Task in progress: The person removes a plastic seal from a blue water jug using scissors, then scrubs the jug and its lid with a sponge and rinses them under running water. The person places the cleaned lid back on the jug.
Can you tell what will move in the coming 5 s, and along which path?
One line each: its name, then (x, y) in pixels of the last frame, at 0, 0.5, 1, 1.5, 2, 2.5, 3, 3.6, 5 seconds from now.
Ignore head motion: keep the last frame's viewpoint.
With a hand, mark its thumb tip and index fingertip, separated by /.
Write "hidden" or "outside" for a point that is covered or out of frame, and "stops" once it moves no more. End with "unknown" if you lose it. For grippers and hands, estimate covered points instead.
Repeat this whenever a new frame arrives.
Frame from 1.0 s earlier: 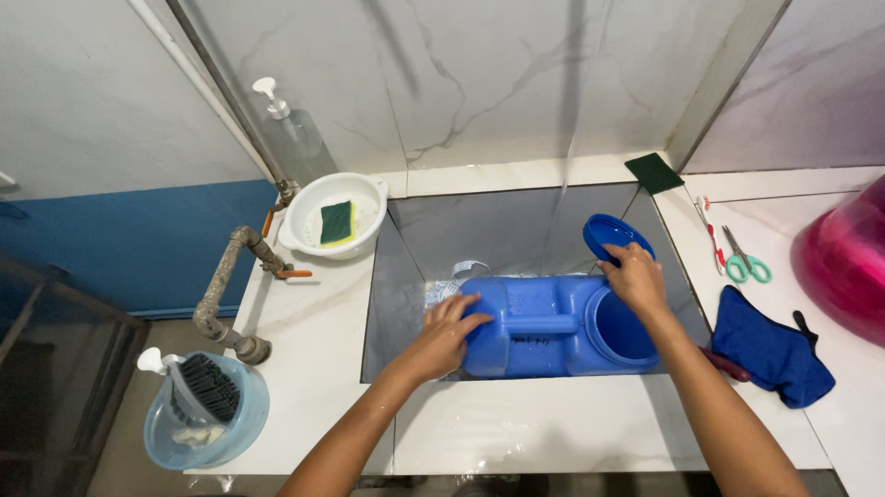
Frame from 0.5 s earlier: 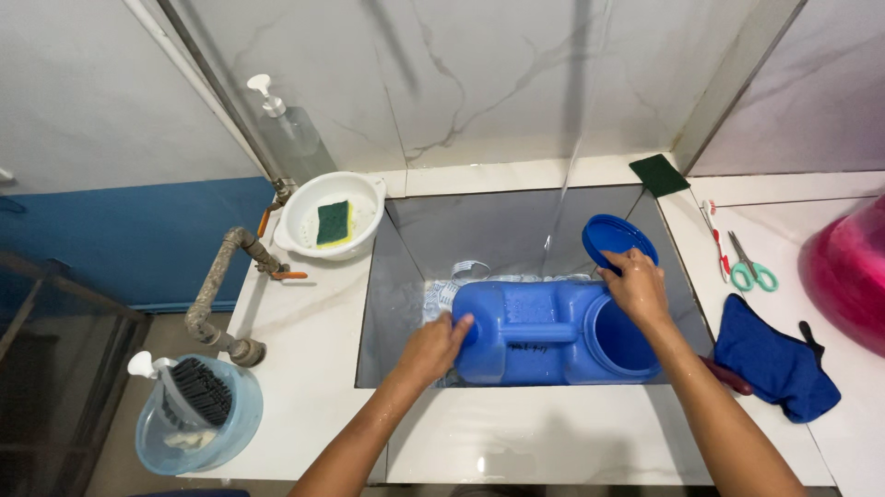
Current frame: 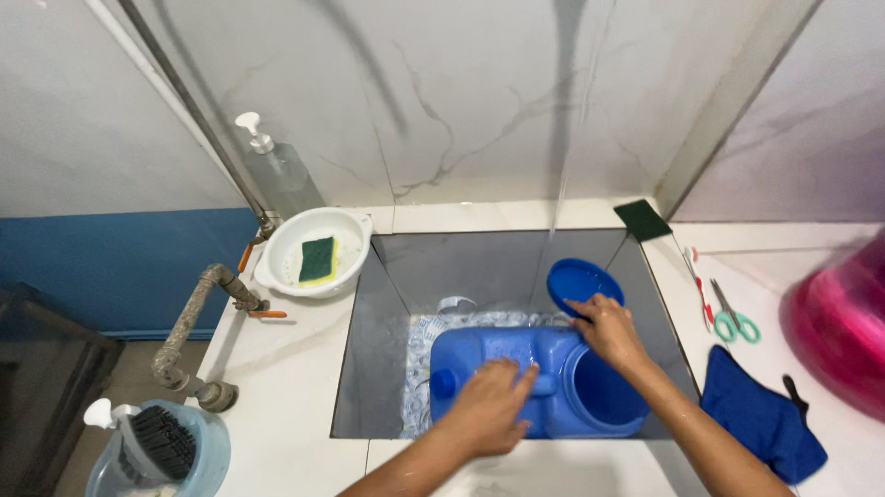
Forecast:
blue water jug: (542, 380) (521, 378) (541, 358) (546, 351) (538, 355) (533, 358) (491, 372) (501, 353) (452, 341)
round blue jug lid: (582, 286) (542, 228) (529, 255) (659, 283) (612, 329) (609, 339) (539, 335) (514, 249) (445, 293)
left hand: (521, 423)/(526, 373) (540, 378)/(517, 350) (553, 315)/(539, 276) (576, 289)/(559, 292) (561, 297)/(547, 302) (558, 313)/(547, 321) (481, 307)/(472, 322) (493, 295)/(477, 288) (404, 331)/(387, 323)
right hand: (572, 322)/(569, 303) (546, 268)/(529, 253) (528, 245)/(533, 227) (687, 258)/(674, 259) (586, 362)/(577, 317) (582, 325)/(629, 291) (558, 307)/(559, 295) (545, 232)/(537, 243) (519, 269)/(518, 275)

